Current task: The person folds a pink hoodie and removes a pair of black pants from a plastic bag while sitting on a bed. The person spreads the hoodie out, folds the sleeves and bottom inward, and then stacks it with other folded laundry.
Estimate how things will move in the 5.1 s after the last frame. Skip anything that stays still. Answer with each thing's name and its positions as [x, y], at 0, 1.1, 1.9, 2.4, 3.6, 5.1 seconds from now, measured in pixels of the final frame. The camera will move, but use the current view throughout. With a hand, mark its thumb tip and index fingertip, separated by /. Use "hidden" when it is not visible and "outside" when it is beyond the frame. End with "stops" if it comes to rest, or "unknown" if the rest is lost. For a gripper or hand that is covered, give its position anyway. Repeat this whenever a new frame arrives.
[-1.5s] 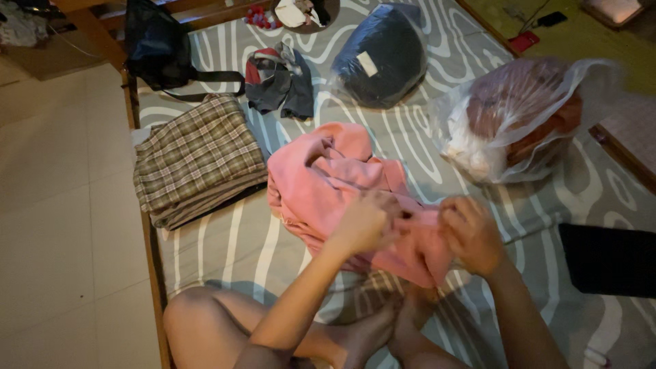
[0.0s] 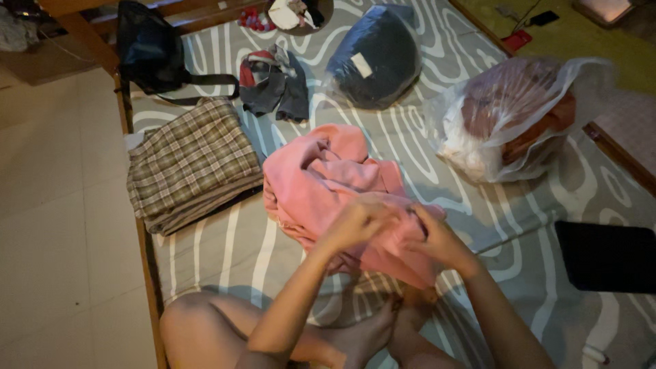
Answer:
pink hoodie: [346, 200] [340, 198] [360, 203] [405, 144] [348, 189] [354, 182]
left hand: [383, 222]/[385, 216] [328, 170]/[330, 169] [301, 155]/[302, 164] [249, 72]/[258, 85] [272, 147]/[272, 138] [315, 167]/[313, 156]
right hand: [403, 239]/[409, 209] [413, 225]/[417, 201] [473, 204]/[465, 203] [468, 167]/[468, 160] [434, 156]/[436, 143] [368, 213]/[370, 195]

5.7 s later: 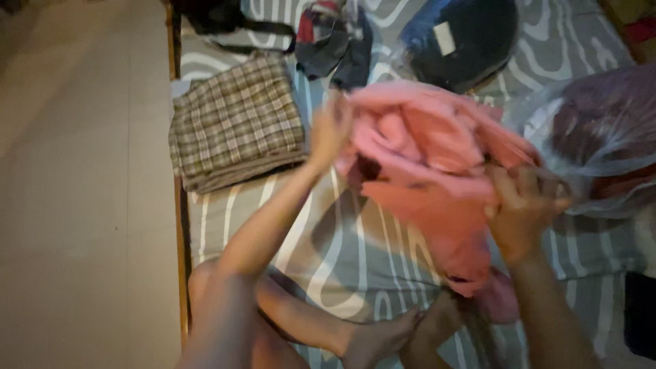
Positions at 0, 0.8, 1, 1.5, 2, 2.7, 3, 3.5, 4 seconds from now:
pink hoodie: [430, 169] [430, 189] [424, 182] [441, 181] [421, 208] [409, 215] [399, 206] [392, 204] [393, 201]
left hand: [354, 121]/[347, 112] [413, 219]/[424, 209] [430, 219]/[434, 211] [410, 169]/[407, 158] [397, 192]/[390, 179] [350, 174]/[355, 184] [303, 189]/[304, 188] [332, 270]/[319, 253] [309, 241]/[308, 237]
right hand: [458, 227]/[460, 209] [465, 253]/[463, 244] [436, 254]/[436, 252] [506, 207]/[506, 197] [475, 251]/[466, 240] [420, 292]/[414, 281] [364, 310]/[351, 295] [475, 264]/[486, 252] [473, 282]/[483, 283]

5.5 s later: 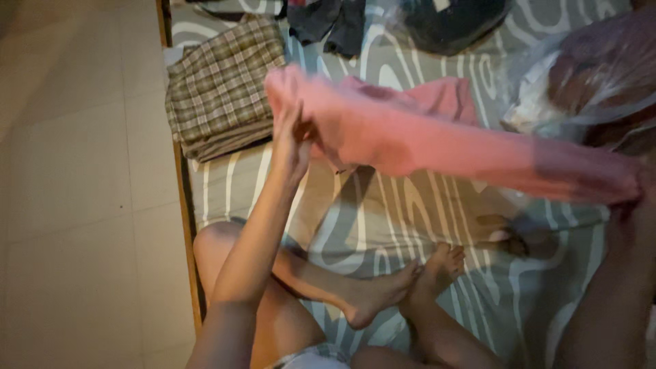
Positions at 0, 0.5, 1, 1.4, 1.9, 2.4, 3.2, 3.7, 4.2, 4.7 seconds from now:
pink hoodie: [410, 138] [401, 142] [391, 188] [392, 192] [388, 179] [406, 137] [406, 98] [402, 127] [407, 125] [401, 127]
left hand: [298, 106]/[294, 90] [351, 131]/[350, 142] [328, 245]/[329, 246] [265, 193]/[266, 189] [338, 92]/[322, 84] [326, 44]/[318, 46] [333, 86]/[331, 83] [370, 123]/[366, 114] [382, 148]/[374, 123] [368, 135]/[361, 104]
right hand: [648, 178]/[644, 178] [565, 190]/[574, 180] [502, 270]/[499, 257] [515, 256]/[514, 237] [454, 104]/[459, 113] [497, 62]/[498, 62] [438, 97]/[440, 85] [425, 148]/[421, 134] [401, 142]/[394, 136] [383, 119]/[380, 115]

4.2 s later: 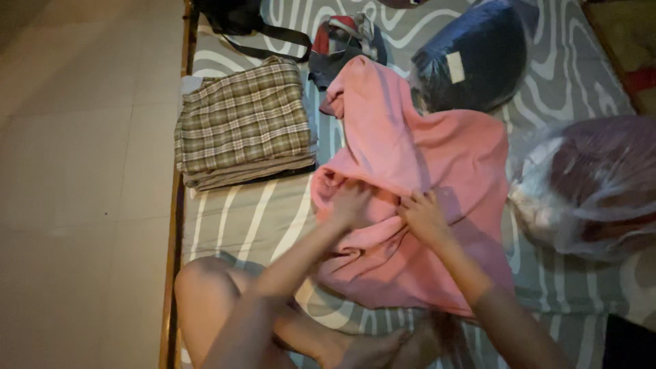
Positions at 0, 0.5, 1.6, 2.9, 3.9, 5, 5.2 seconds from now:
pink hoodie: [410, 195] [404, 201] [418, 197] [406, 188] [402, 181] [373, 187] [379, 186]
left hand: [381, 210]/[377, 183] [369, 196]/[366, 164] [382, 200]/[394, 168] [318, 175]/[324, 168] [336, 209]/[327, 180] [194, 195]/[170, 188] [303, 268]/[294, 262]
right hand: [401, 216]/[395, 207] [386, 200]/[384, 196] [351, 234]/[353, 228] [383, 202]/[385, 181] [349, 185]/[351, 188] [419, 238]/[430, 223] [470, 260]/[488, 270]

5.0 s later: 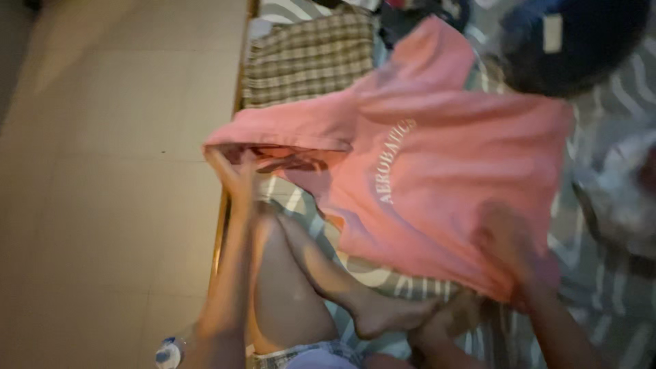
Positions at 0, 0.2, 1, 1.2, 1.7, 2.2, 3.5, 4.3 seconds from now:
pink hoodie: [436, 169] [436, 169] [440, 192] [442, 208] [439, 217] [441, 214] [429, 198] [443, 217]
left hand: [249, 152]/[228, 141] [344, 240]/[335, 232] [349, 269]/[341, 266] [340, 298]/[331, 292] [392, 303]/[401, 265] [374, 326]/[396, 296] [239, 145]/[215, 132] [439, 267]/[445, 254]
right hand: [474, 230]/[488, 216] [524, 262]/[541, 275] [570, 307]/[579, 313] [550, 333]/[557, 322] [533, 321]/[551, 319] [567, 326]/[564, 321] [482, 257]/[478, 242] [468, 223]/[462, 221]

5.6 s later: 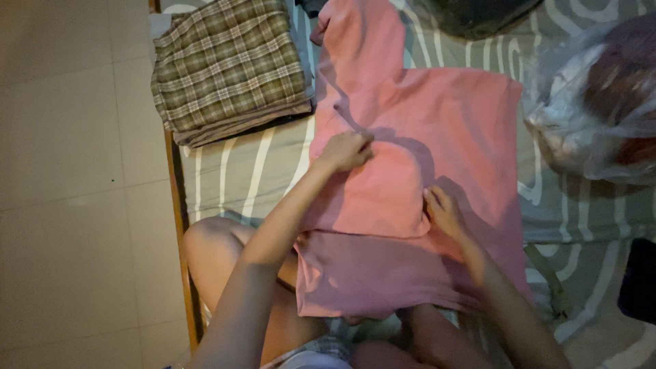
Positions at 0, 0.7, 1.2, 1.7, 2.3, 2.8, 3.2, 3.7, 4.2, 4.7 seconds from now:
pink hoodie: [410, 190] [413, 187] [412, 185] [410, 192] [411, 188] [413, 181] [416, 166] [407, 149] [427, 106] [426, 145]
left hand: [375, 153]/[368, 146] [383, 156]/[383, 136] [368, 211]/[363, 170] [341, 171]/[318, 149] [325, 151]/[305, 135] [373, 174]/[375, 133] [351, 44]/[333, 25] [358, 6]/[348, 11] outside [346, 113]/[325, 86]
right hand: [422, 199]/[425, 196] [439, 202]/[448, 186] [373, 202]/[369, 179] [431, 213]/[443, 196] [423, 203]/[432, 191] [435, 197]/[435, 172] [513, 101]/[521, 81] [509, 81]/[509, 72] [585, 38]/[587, 36] [535, 125]/[539, 123]

